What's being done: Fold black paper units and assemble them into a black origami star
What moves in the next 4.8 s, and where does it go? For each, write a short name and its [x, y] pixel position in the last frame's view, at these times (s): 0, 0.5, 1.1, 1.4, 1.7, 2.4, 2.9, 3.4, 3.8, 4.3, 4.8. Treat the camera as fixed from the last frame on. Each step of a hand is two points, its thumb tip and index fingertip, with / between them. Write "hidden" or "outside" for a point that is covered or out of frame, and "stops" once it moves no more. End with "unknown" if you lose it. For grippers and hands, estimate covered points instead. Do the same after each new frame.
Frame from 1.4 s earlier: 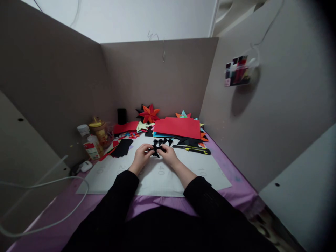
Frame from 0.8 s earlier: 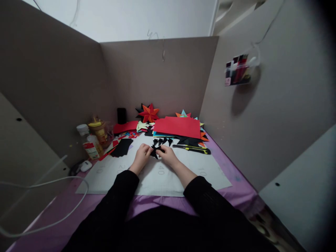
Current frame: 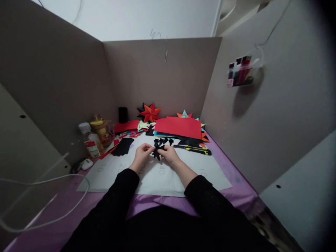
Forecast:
black origami star: [157, 153] [155, 154] [157, 153] [158, 153] [158, 151] [164, 138] [170, 139] [169, 142] [168, 142] [167, 140] [164, 140]
folded black paper unit: [156, 141] [156, 141] [156, 141] [156, 141] [156, 141] [156, 141] [157, 142] [148, 136] [153, 137] [160, 142] [161, 143]
left hand: [154, 147]/[152, 149] [155, 149]/[153, 153] [156, 151]/[153, 147] [157, 152]/[154, 146] [157, 148]/[152, 145] [160, 144]/[157, 144] [158, 136]/[154, 139] [150, 131]/[150, 136] [154, 132]/[152, 133] [158, 138]/[158, 138] [159, 139]/[159, 139]
right hand: [158, 150]/[159, 153] [157, 150]/[160, 153] [158, 150]/[158, 150] [158, 151]/[162, 154] [159, 149]/[162, 152] [164, 136]/[169, 140] [170, 138]/[171, 139] [170, 140]/[169, 142] [168, 141]/[169, 141] [168, 138]/[169, 140] [166, 138]/[168, 140]

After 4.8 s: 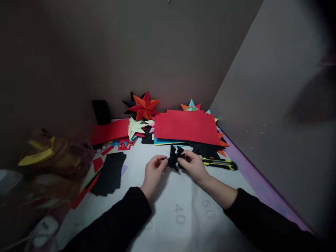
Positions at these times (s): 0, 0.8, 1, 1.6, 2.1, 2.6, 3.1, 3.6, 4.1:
black origami star: [176, 160] [176, 164] [175, 164] [177, 167] [178, 166] [178, 168] [178, 169] [178, 169] [179, 166]
left hand: [167, 160]/[166, 157] [170, 161]/[167, 160] [169, 161]/[167, 161] [170, 169]/[175, 164] [172, 167]/[172, 168] [170, 168]/[173, 167] [173, 171]/[172, 173] [170, 167]/[174, 167] [173, 168]/[176, 164]
right hand: [179, 158]/[181, 160] [177, 162]/[180, 166] [176, 166]/[175, 165] [179, 168]/[178, 169] [178, 168]/[177, 169] [179, 169]/[176, 170] [179, 170]/[175, 169] [179, 169]/[175, 169] [179, 169]/[175, 166]

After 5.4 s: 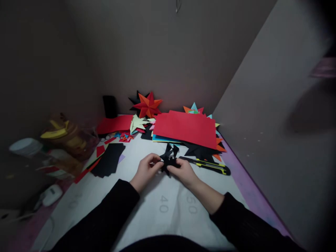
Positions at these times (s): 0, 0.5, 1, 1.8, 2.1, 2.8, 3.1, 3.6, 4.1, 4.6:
black origami star: [169, 164] [168, 162] [167, 164] [167, 167] [168, 171] [166, 167] [166, 168] [166, 165] stops
left hand: [162, 162]/[161, 161] [163, 163]/[163, 163] [162, 161]/[161, 164] [164, 162]/[162, 159] [165, 166]/[165, 160] [160, 162]/[159, 159] [161, 167]/[160, 160] [161, 161]/[160, 166] [159, 156]/[158, 163] [162, 162]/[162, 164]
right hand: [168, 166]/[167, 166] [166, 165]/[165, 166] [168, 164]/[166, 166] [167, 165]/[166, 166] [169, 166]/[170, 169] [167, 165]/[168, 167] [169, 170]/[171, 173] [167, 165]/[169, 167] [166, 159]/[168, 164] [163, 165]/[165, 166]

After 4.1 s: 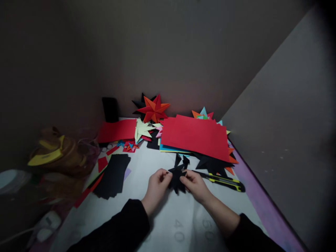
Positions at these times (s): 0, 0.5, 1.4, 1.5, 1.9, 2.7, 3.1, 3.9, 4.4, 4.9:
black origami star: [177, 181] [180, 183] [185, 184] [191, 176] [193, 175] [182, 183] [183, 179] [184, 190] [179, 204] [172, 205]
folded black paper unit: [176, 169] [176, 169] [176, 169] [176, 170] [178, 170] [170, 176] [172, 173] [176, 181] hidden hidden
left hand: [172, 174]/[171, 181] [177, 182]/[175, 183] [171, 174]/[170, 173] [174, 173]/[172, 169] [176, 175]/[175, 177] [164, 182]/[169, 176] [168, 179]/[169, 177] [168, 190]/[174, 186] [171, 201]/[173, 198] [167, 198]/[167, 194]
right hand: [181, 178]/[182, 182] [178, 185]/[179, 184] [186, 184]/[186, 183] [192, 176]/[191, 174] [194, 173]/[194, 172] [181, 180]/[182, 182] [184, 177]/[185, 179] [184, 188]/[182, 184] [178, 204]/[175, 199] [174, 208]/[171, 202]

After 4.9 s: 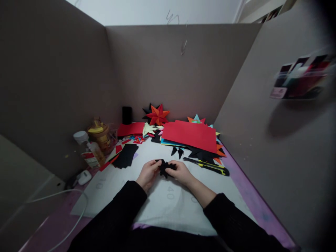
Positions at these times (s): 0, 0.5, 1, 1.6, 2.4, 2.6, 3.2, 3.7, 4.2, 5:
right hand: [166, 169]/[165, 168] [171, 162]/[173, 165] [171, 161]/[175, 165] [167, 165]/[168, 166] [167, 166]/[167, 166] [167, 166]/[168, 168] [167, 166]/[168, 168] [168, 166]/[171, 169] [167, 166]/[168, 167] [167, 167]/[167, 168]

